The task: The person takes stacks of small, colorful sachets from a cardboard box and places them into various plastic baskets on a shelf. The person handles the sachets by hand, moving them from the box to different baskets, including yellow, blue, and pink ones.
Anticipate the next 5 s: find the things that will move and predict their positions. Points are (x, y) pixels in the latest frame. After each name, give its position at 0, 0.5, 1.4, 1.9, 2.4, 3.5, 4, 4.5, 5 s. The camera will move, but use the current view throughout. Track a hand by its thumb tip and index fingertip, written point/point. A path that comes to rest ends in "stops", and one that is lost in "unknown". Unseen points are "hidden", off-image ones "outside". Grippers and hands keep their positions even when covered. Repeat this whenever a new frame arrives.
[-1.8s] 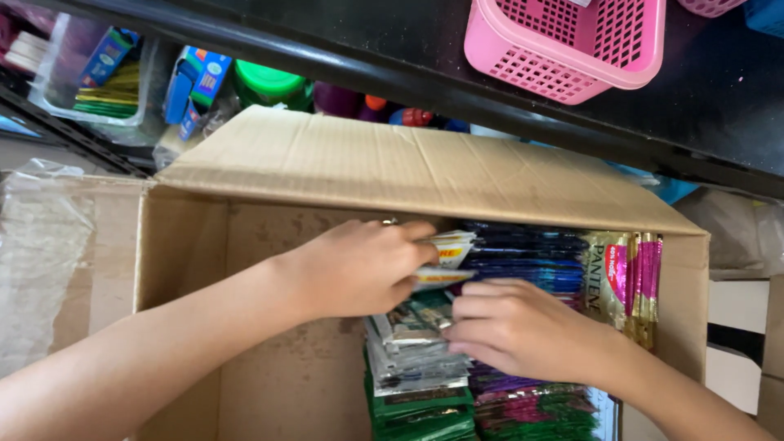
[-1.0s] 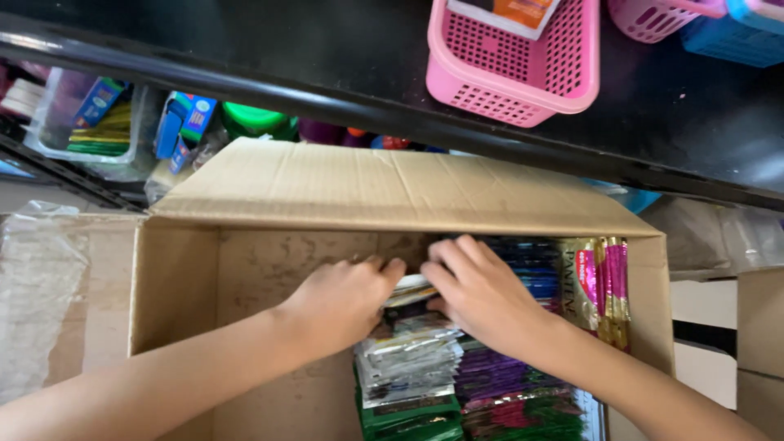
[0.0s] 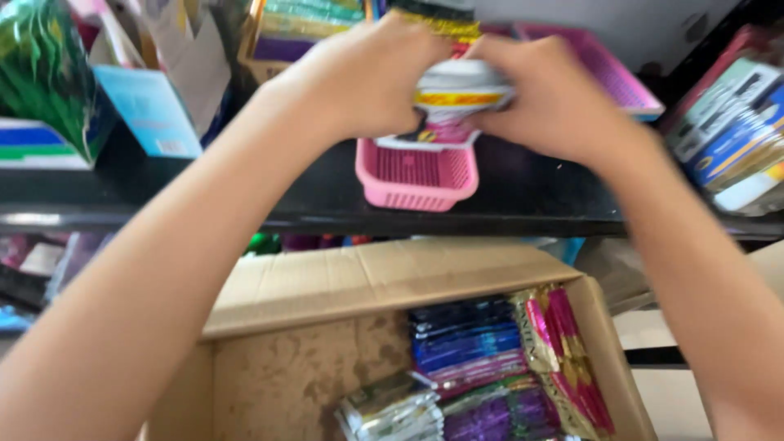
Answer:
stack of white and pink Cream Silk sachets: (456, 98) (413, 119) (411, 123) (414, 116) (412, 118) (434, 176) stops
stack of white and green Cream Silk sachets: (386, 405) (386, 405) (386, 405) (386, 405) (386, 405) (386, 405) (423, 407) (418, 371) (416, 367)
left hand: (407, 114)/(443, 74) (378, 135)/(395, 91) (385, 147)/(408, 57) (386, 137)/(403, 48) (384, 135)/(399, 40) (473, 286)/(441, 280) (410, 421)/(407, 385) (394, 364)/(407, 367) (404, 382)/(395, 359)
right hand: (470, 124)/(465, 68) (428, 140)/(418, 100) (417, 160)/(416, 58) (432, 147)/(421, 57) (424, 155)/(429, 51) (501, 235)/(494, 218) (447, 395)/(431, 355) (437, 372)/(429, 358) (437, 387)/(421, 346)

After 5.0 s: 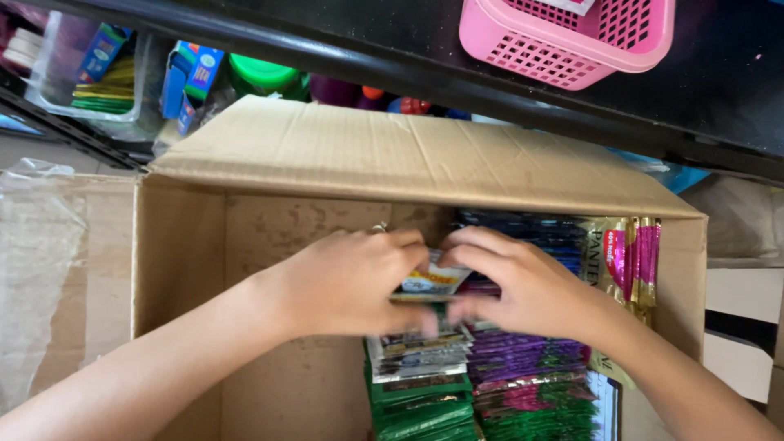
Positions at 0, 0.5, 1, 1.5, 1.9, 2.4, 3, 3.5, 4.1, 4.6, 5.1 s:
stack of white and green Cream Silk sachets: (431, 277) (426, 279) (419, 276) (421, 272) (414, 272) (415, 293) (432, 275) (688, 124) outside outside outside
left hand: (413, 305)/(409, 275) (389, 288)/(407, 266) (378, 281)/(406, 259) (381, 287)/(417, 250) (389, 276)/(403, 264) (404, 345)/(413, 288) (372, 287)/(421, 242) (488, 123)/(664, 19) outside outside (508, 9)/outside
right hand: (451, 320)/(445, 268) (448, 294)/(456, 269) (437, 292)/(450, 281) (440, 371)/(431, 351) (443, 356)/(423, 336) (443, 299)/(448, 265) (451, 295)/(444, 263) (648, 185)/(690, 67) outside outside (576, 27)/outside

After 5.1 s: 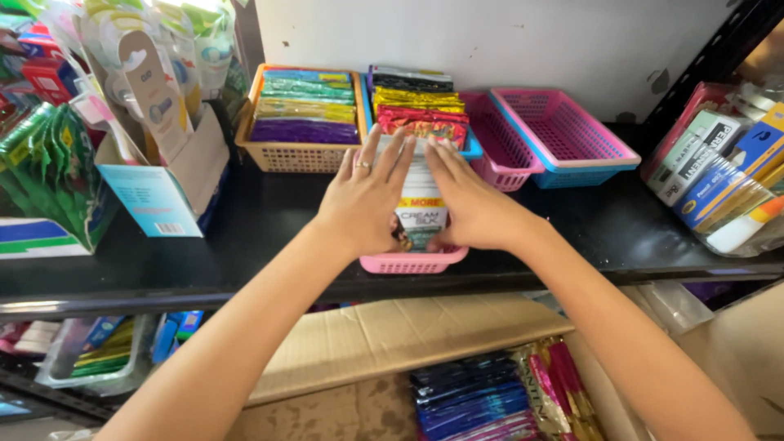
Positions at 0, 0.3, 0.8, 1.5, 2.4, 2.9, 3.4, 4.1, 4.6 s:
stack of white and green Cream Silk sachets: (420, 208) (424, 205) (431, 226) stops
stack of white and dark blue sachets: outside outside outside outside outside outside outside outside (411, 433)
left hand: (398, 246)/(409, 139) (405, 247)/(410, 127) (471, 310)/(465, 300) outside outside outside outside outside/(394, 432) outside/(385, 411)
right hand: (435, 244)/(430, 147) (437, 236)/(443, 139) (515, 282)/(509, 252) outside outside outside/(433, 431) outside outside/(421, 428) outside/(410, 403)

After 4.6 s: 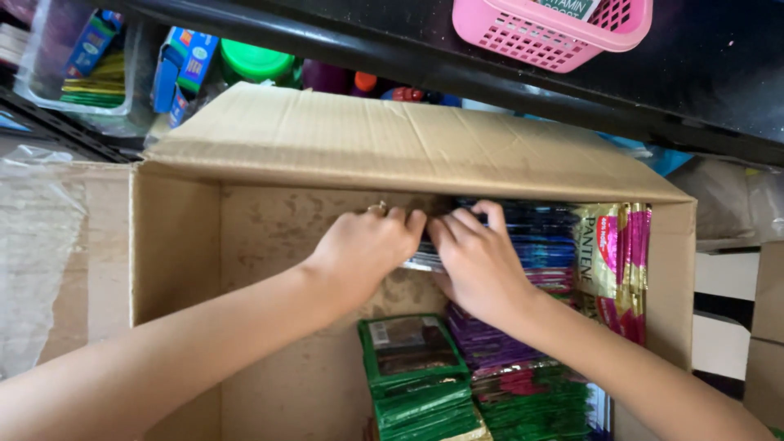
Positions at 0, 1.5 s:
stack of white and dark blue sachets: (424, 256) outside
left hand: (376, 253)/(400, 226) outside
right hand: (443, 273)/(432, 226) (596, 2)/outside

